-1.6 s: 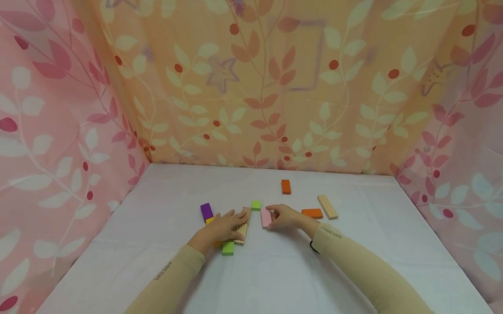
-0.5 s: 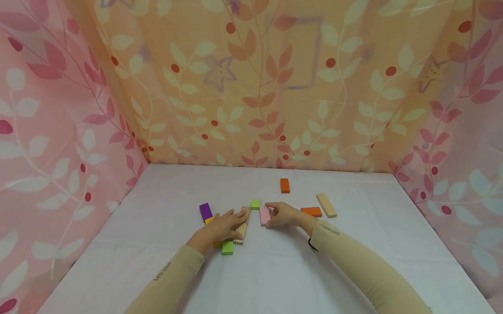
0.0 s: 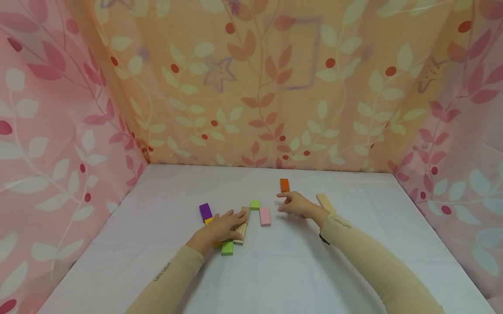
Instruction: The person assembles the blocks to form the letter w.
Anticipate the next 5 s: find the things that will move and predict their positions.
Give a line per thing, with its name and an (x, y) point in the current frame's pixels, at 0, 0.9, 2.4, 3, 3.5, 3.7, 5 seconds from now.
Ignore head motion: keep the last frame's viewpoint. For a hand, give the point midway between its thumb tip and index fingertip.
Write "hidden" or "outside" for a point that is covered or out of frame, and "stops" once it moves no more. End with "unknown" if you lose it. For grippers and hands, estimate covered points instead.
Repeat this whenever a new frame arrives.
orange block: (284, 185) (284, 185) (287, 190) (289, 193) (285, 200) (283, 203) (276, 225)
right hand: (277, 203) (286, 185) (286, 191) (288, 195) (284, 202) (282, 204) (275, 228)

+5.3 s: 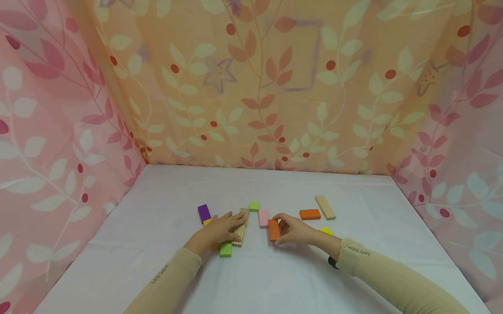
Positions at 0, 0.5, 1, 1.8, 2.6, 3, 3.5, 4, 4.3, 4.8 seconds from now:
orange block: (273, 230) (269, 238) (269, 239) (268, 235) stops
small yellow square block: (326, 231) (326, 231) (326, 231) (326, 231) (326, 231) (326, 232) (317, 235) (305, 242) (302, 245) (293, 250)
right hand: (272, 234) (268, 240) (268, 245) (267, 241) (315, 232) (323, 236) (315, 240) (302, 247) (300, 250) (290, 255)

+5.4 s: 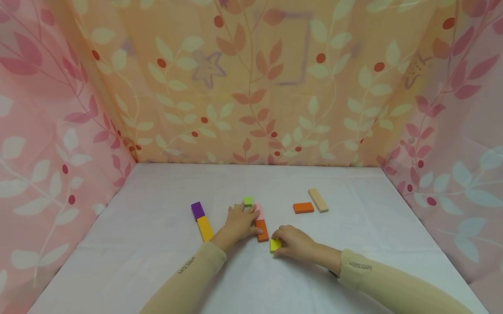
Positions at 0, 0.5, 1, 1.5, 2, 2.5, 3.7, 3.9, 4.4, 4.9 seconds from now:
long plain wooden block: (318, 201) (318, 201) (318, 201) (318, 201) (318, 201) (318, 201) (321, 200) (324, 199) (324, 190) (316, 202)
right hand: (272, 251) (271, 250) (270, 250) (278, 244) (304, 216) (321, 202) (324, 202) (330, 200) (333, 190) (325, 193)

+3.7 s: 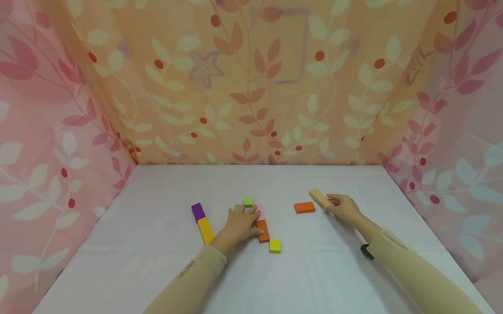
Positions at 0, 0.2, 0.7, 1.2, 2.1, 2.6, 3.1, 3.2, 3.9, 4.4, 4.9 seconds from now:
long plain wooden block: (321, 200) (325, 199) (324, 190) (316, 202) (293, 218) (288, 224) (289, 225) stops
right hand: (325, 202) (331, 200) (334, 189) (326, 193) (294, 205) (288, 215) (287, 218) (287, 218) (285, 221) (285, 221) (296, 213)

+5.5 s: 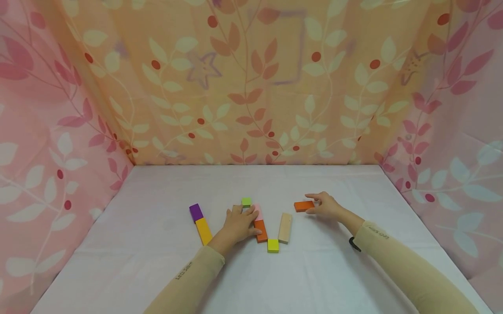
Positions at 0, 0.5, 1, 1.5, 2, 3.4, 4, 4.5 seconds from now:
orange block: (303, 206) (305, 206) (305, 207) (306, 201) (301, 198) (291, 203) stops
right hand: (306, 205) (307, 207) (308, 209) (308, 199) (304, 193) (291, 198) (289, 201) (289, 203)

